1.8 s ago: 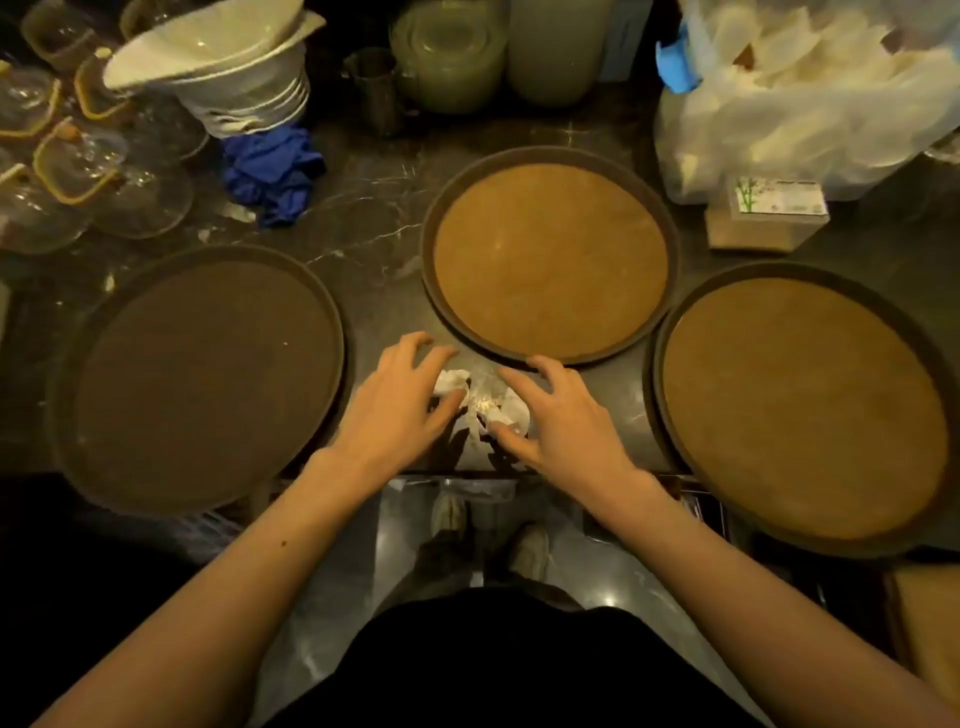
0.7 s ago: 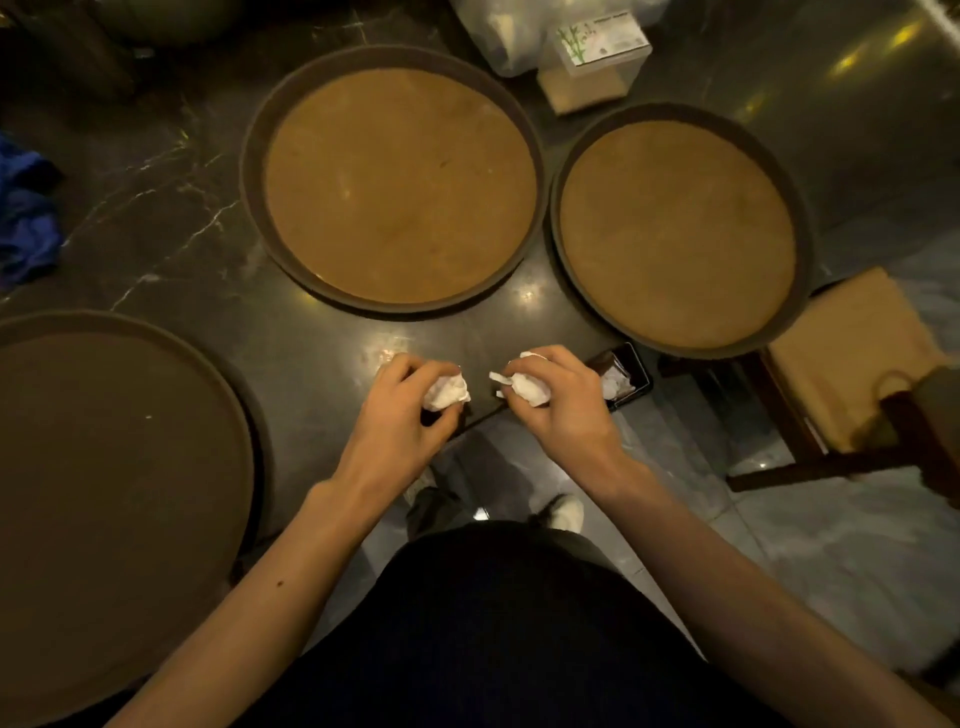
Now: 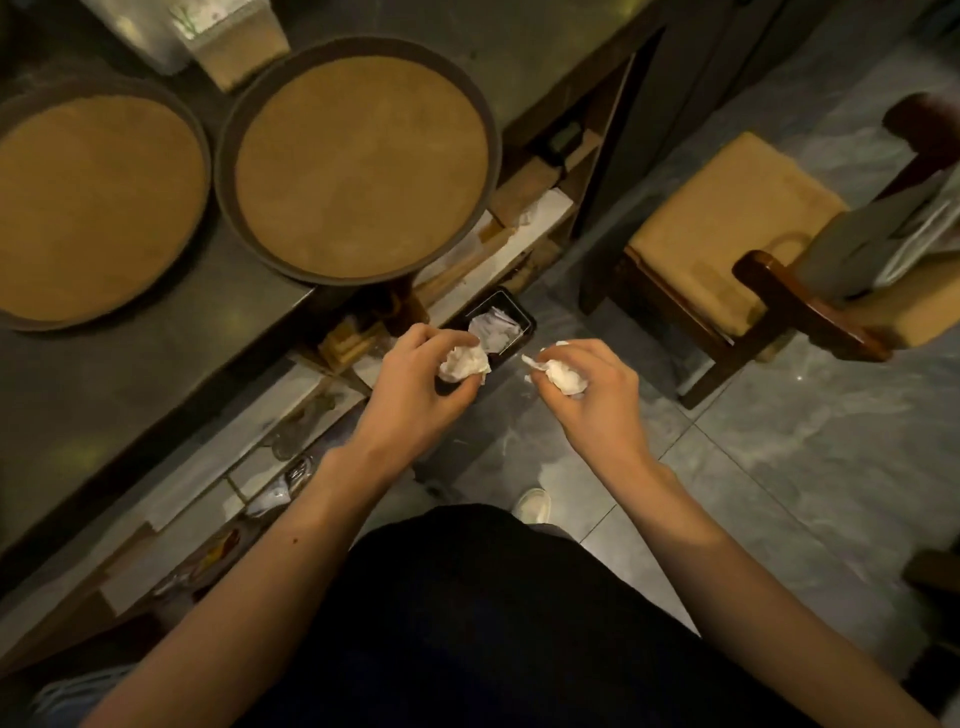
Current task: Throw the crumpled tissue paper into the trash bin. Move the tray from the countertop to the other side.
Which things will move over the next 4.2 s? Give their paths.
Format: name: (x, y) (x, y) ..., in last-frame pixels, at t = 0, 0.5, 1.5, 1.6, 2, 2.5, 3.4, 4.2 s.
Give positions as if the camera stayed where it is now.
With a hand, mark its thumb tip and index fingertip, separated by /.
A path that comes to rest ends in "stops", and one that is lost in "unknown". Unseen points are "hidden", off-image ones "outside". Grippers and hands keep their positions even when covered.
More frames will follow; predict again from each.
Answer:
crumpled white tissue: (463, 362) (485, 350) (486, 343) (483, 344) (484, 347) (492, 342) hidden hidden
crumpled white tissue: (562, 375) (554, 348) (519, 329) (514, 330) (510, 330) (519, 316) hidden hidden
left hand: (480, 373)/(478, 337) (497, 355)/(494, 333) (491, 342)/(482, 342) (489, 343)/(478, 343) (489, 348)/(476, 343) (492, 340)/(483, 339) (507, 366)/(490, 356) (298, 288)/(252, 251)
right hand: (537, 374)/(540, 357) (534, 345)/(538, 335) (515, 333)/(519, 324) (511, 334)/(515, 324) (504, 336)/(512, 322) (525, 330)/(526, 325) (539, 338)/(532, 314) (349, 228)/(340, 163)

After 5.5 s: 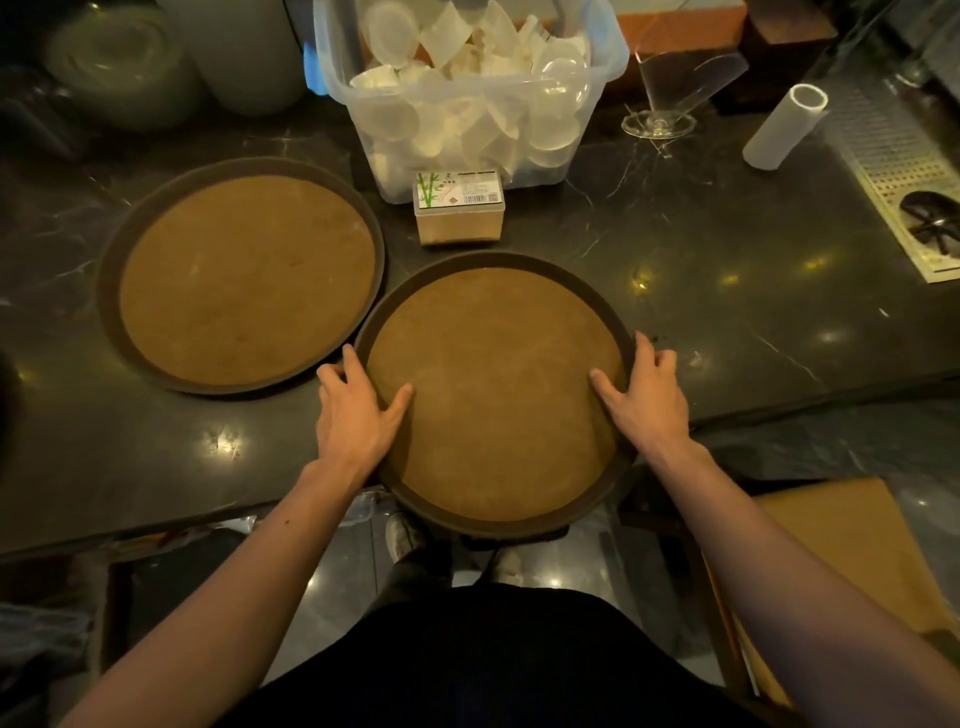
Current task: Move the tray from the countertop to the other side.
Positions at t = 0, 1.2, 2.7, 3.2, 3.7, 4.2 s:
round tan tray with dark rim: (497, 393) (287, 564) outside outside outside outside
left hand: (411, 386)/(348, 345) (109, 635)/outside outside outside outside outside
right hand: (591, 369)/(639, 333) (374, 484)/(434, 402) outside outside outside outside

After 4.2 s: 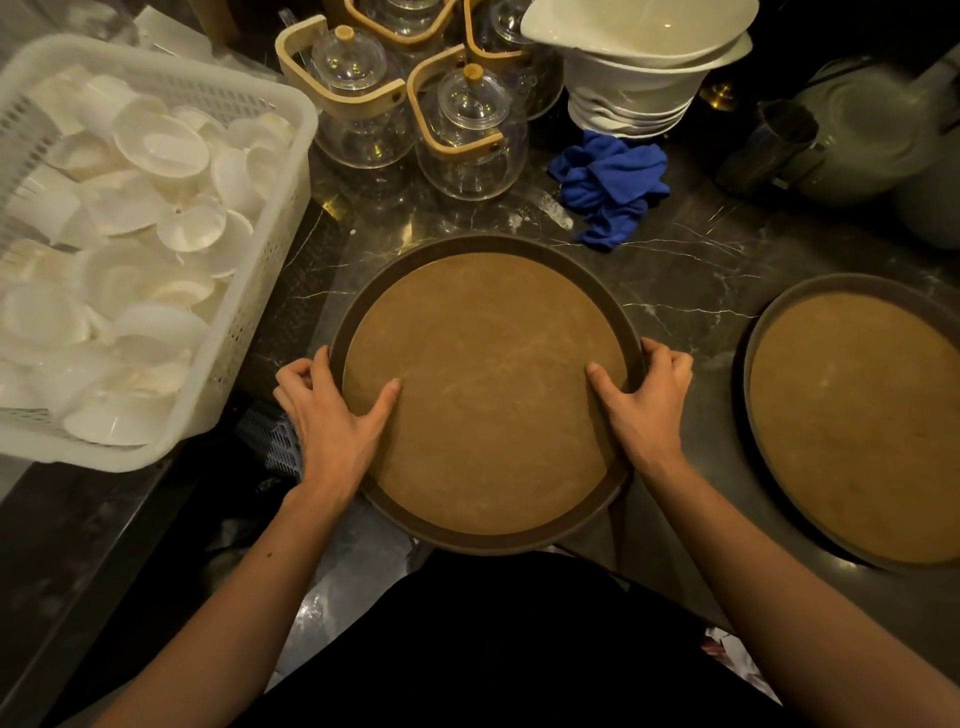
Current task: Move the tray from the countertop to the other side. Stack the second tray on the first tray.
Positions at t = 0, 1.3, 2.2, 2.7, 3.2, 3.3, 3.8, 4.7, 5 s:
round tan tray with dark rim: (485, 393) (470, 381) stops
round tan tray with dark rim: (873, 420) (873, 420) (873, 420) (873, 420) (886, 428) (878, 426) (866, 455) (702, 511) (543, 529)
left hand: (399, 382)/(326, 348) (564, 530)/(538, 453) outside/(951, 485) (869, 439)/(848, 368) (822, 398)/(790, 327) (817, 395)/(781, 321) (828, 414)/(756, 342) (625, 514)/(526, 441) (435, 544)/(327, 483)
right hand: (590, 365)/(637, 340) (687, 531)/(721, 478) outside outside outside outside outside (849, 523)/(915, 486) (680, 534)/(750, 484)

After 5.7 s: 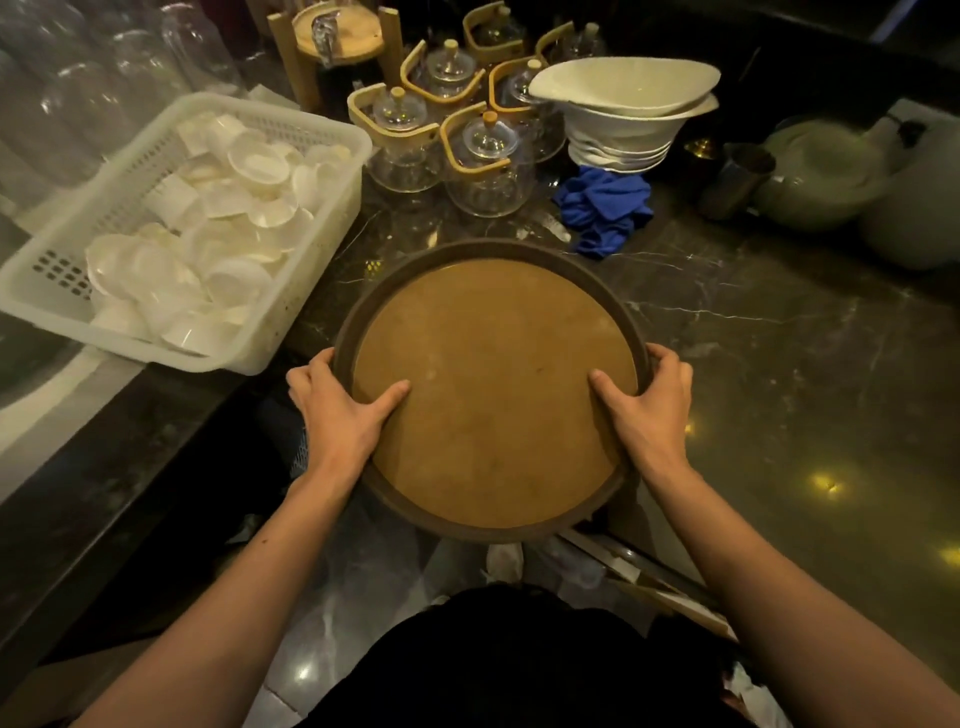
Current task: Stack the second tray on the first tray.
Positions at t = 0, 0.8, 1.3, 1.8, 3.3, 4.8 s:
round tan tray with dark rim: (492, 390) (490, 361) (490, 364) stops
left hand: (408, 379)/(332, 346) (418, 345)/(353, 317) (420, 350)/(354, 320) (419, 352)/(355, 321) (412, 364)/(358, 304) (394, 351)/(348, 341)
right hand: (594, 369)/(647, 343) (587, 343)/(637, 323) (585, 347)/(637, 325) (585, 348)/(634, 330) (600, 371)/(641, 345) (591, 332)/(620, 297)

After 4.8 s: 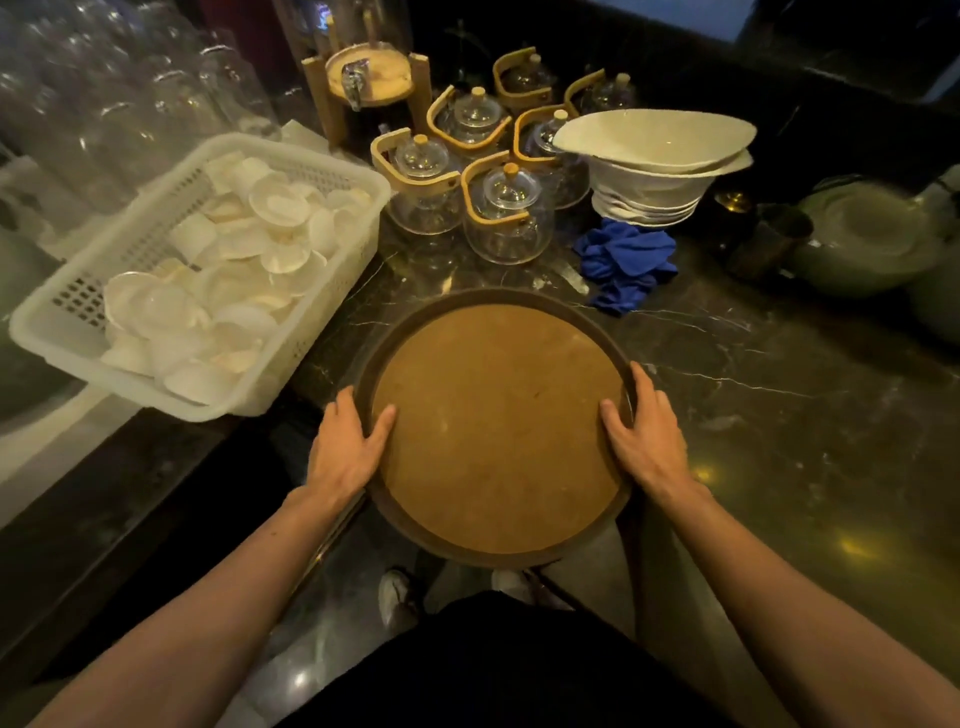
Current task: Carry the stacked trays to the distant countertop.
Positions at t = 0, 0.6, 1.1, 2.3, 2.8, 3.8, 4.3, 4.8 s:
round tan tray with dark rim: (497, 428) (370, 527) hidden hidden hidden hidden hidden hidden
left hand: (395, 404)/(352, 386) (189, 628)/(112, 617) unknown
right hand: (603, 397)/(637, 361) (474, 407)/(487, 335) outside unknown

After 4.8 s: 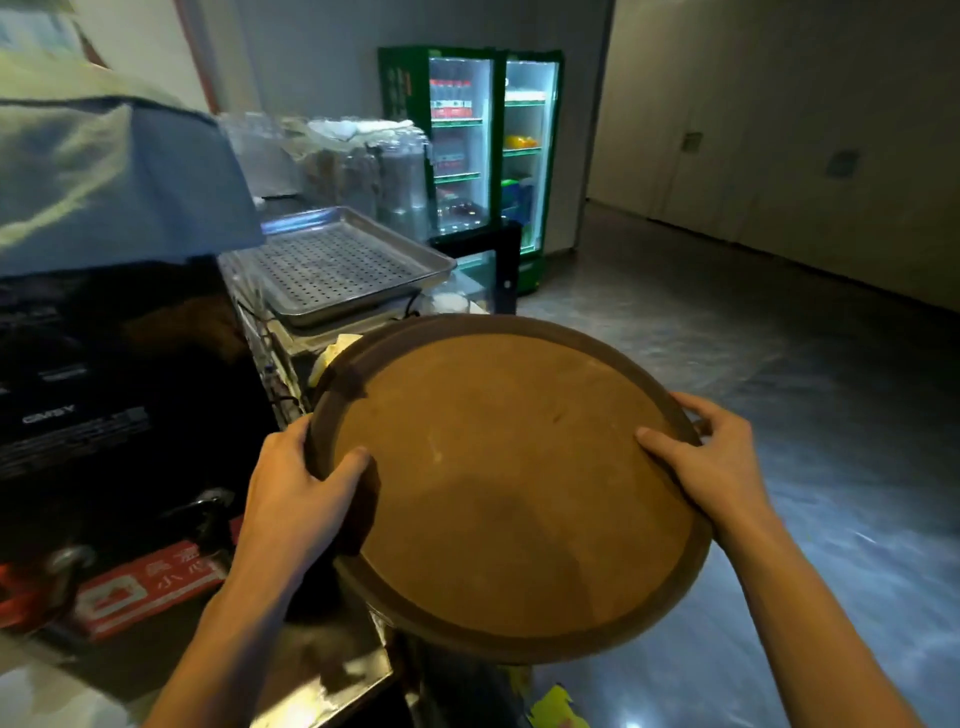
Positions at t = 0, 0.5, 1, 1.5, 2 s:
round tan tray with dark rim: (510, 485) (481, 415) (481, 417) (473, 410) (463, 399)
left hand: (370, 438)/(357, 426) (369, 403)/(342, 403) (372, 406)/(344, 417) (363, 402)/(339, 405) (390, 402)/(347, 376)
right hand: (631, 426)/(662, 386) (562, 353)/(577, 335) (557, 346)/(580, 341) (568, 349)/(581, 354) (586, 379)/(602, 369)

